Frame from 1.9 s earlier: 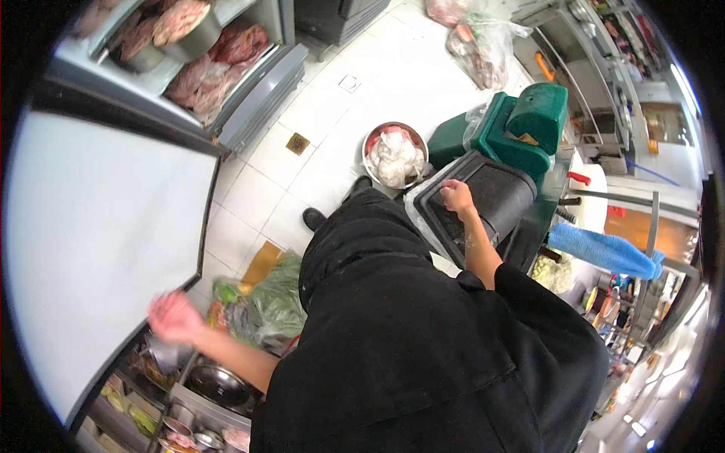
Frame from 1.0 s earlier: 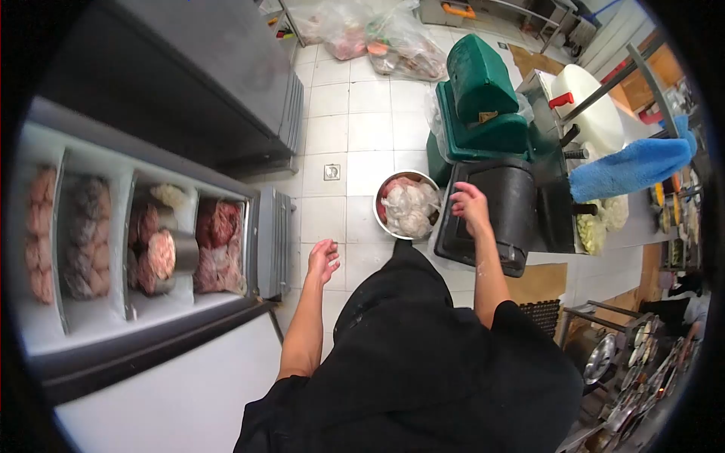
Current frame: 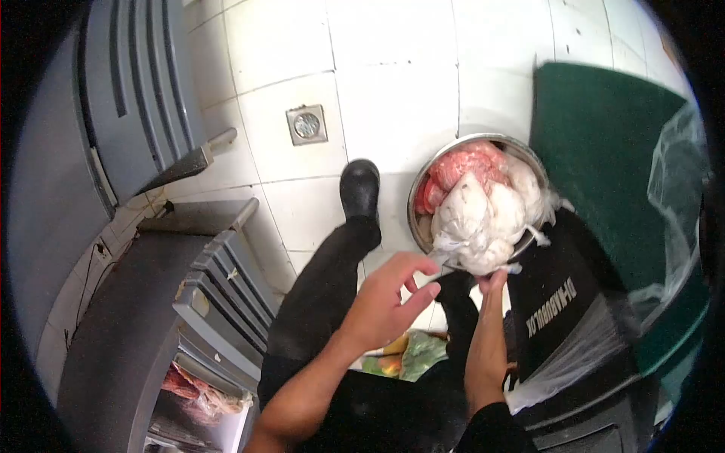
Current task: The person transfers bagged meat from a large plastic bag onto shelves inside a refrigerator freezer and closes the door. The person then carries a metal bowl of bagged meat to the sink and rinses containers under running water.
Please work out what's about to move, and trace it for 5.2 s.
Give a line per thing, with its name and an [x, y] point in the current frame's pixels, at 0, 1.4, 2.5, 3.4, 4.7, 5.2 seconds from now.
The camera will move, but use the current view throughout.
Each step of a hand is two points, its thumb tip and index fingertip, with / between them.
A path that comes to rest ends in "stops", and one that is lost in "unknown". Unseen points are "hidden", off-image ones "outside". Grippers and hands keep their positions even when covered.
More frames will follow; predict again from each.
large metal bowl of bagged meat: [478, 204] outside stops
grey freezer door with white lining: [245, 412] [245, 412] [245, 412] [245, 412] outside outside
left hand: [433, 289]/[432, 270] [403, 449]/[408, 446] [473, 431]/[475, 428] outside outside outside
right hand: [504, 253]/[493, 245] outside outside outside [485, 402]/[481, 396] outside

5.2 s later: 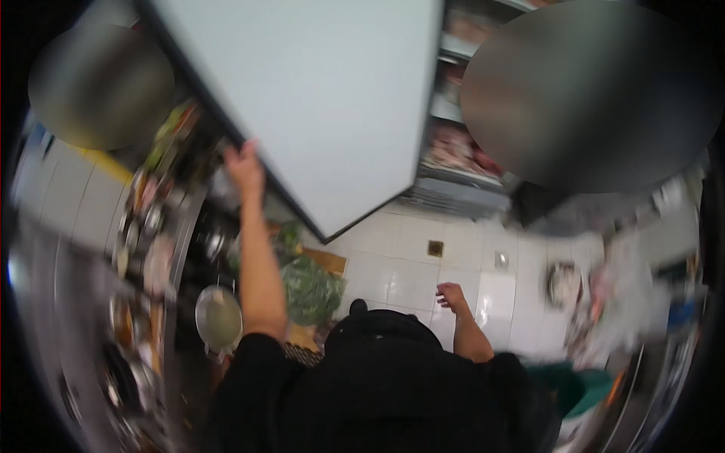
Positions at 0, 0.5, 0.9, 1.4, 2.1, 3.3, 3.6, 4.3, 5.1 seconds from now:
grey freezer door with white lining: [317, 91] [404, 126] [529, 180] [527, 152] [348, 30] [307, 51] [324, 56] [374, 37] [469, 60]
left hand: [250, 142]/[239, 145] [305, 272]/[303, 257] [323, 380]/[328, 380] [294, 302]/[296, 298] [384, 229]/[384, 219] [345, 226]/[344, 222] [351, 230]/[350, 227] [386, 235]/[387, 238] [449, 215]/[446, 217]
right hand: [439, 287]/[437, 287] [449, 274]/[448, 271] [496, 254]/[493, 249] [542, 256]/[534, 249] [448, 288]/[449, 277] [450, 309]/[449, 305] [455, 305]/[454, 301] [458, 307]/[464, 283] [497, 267]/[524, 247]

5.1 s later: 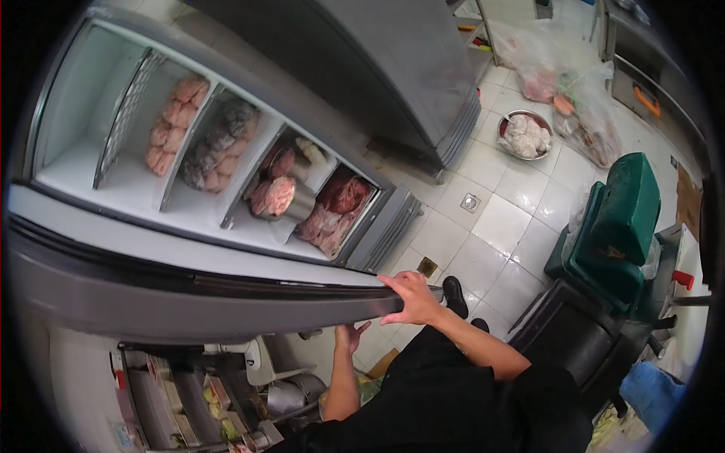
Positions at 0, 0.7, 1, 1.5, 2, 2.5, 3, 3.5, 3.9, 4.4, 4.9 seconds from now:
large metal bowl of bagged meat: [524, 135] [524, 135] [524, 135] [524, 135] [524, 135] [529, 137] [537, 149] [580, 128] [626, 89] [658, 71] [663, 72]
grey freezer door with white lining: [198, 277] [255, 171] [283, 150] [341, 169] hidden hidden hidden hidden hidden hidden hidden
left hand: [343, 310]/[351, 305] [331, 219]/[329, 229] [338, 199]/[325, 216] [423, 185]/[422, 190] [485, 108]/[486, 111] [518, 116]/[514, 115] [506, 134]/[505, 132] [546, 102]/[546, 101] [589, 61]/[587, 60] [630, 46]/[628, 46] [639, 53]/[637, 52]
right hand: [385, 322]/[384, 279] [384, 169]/[388, 152] [527, 220]/[532, 221] [549, 119]/[548, 118] [578, 143]/[577, 146] [539, 161]/[537, 166] [562, 162]/[561, 164] [604, 154]/[603, 157] [655, 124]/[654, 125] unknown

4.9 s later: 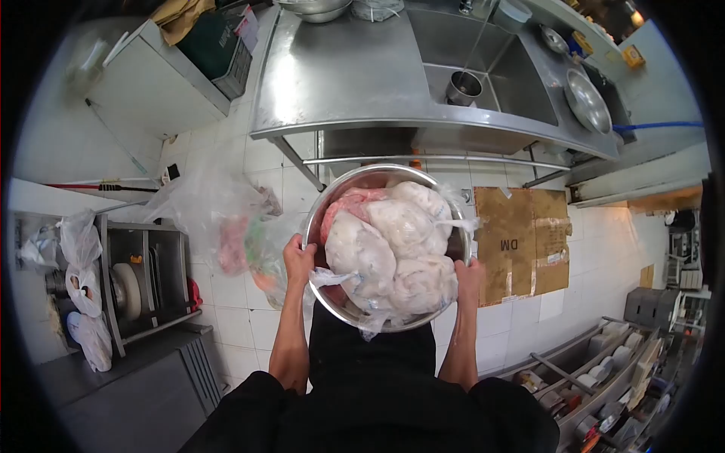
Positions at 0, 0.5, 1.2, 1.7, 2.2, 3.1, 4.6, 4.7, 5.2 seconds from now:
large metal bowl of bagged meat: [387, 247] [365, 197] hidden hidden hidden hidden hidden hidden hidden
small steel cylindrical pot: [463, 88] [463, 88] [463, 88] [463, 88] [463, 88] [463, 88] [480, 75] [481, 69] [495, 55]
left hand: [312, 249]/[307, 250] [306, 185]/[301, 187] [298, 175]/[299, 172] [298, 176]/[299, 173] [317, 199]/[322, 196] [411, 89]/[412, 81] [458, 176]/[451, 173] [458, 173]/[452, 169] [496, 53]/[491, 45]
right hand: [459, 267]/[457, 266] [422, 190]/[422, 193] [402, 171]/[406, 168] [396, 178]/[400, 174] [438, 184]/[436, 178] [474, 42]/[473, 45] [477, 63]/[478, 62] [475, 56]/[476, 57] [476, 45]/[476, 46]

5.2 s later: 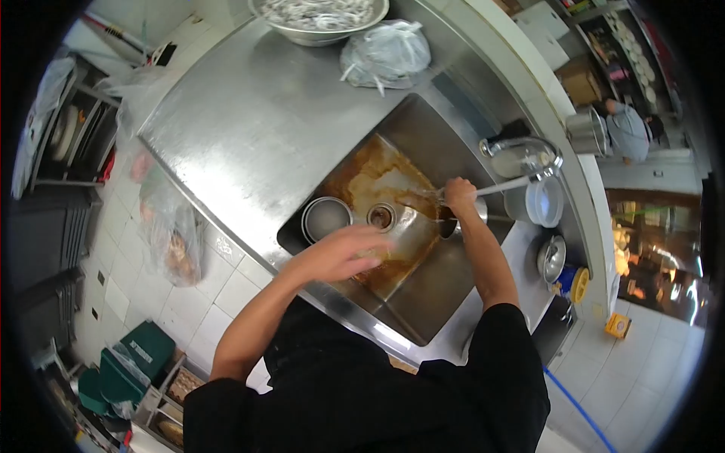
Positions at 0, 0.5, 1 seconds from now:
small steel cylindrical pot: [460, 216] [439, 222] [422, 245]
left hand: [377, 259]/[392, 242] [492, 189]/[487, 201] [500, 283]/[508, 281]
right hand: [453, 189]/[453, 189] [457, 227]/[460, 221] [437, 256]/[442, 258]

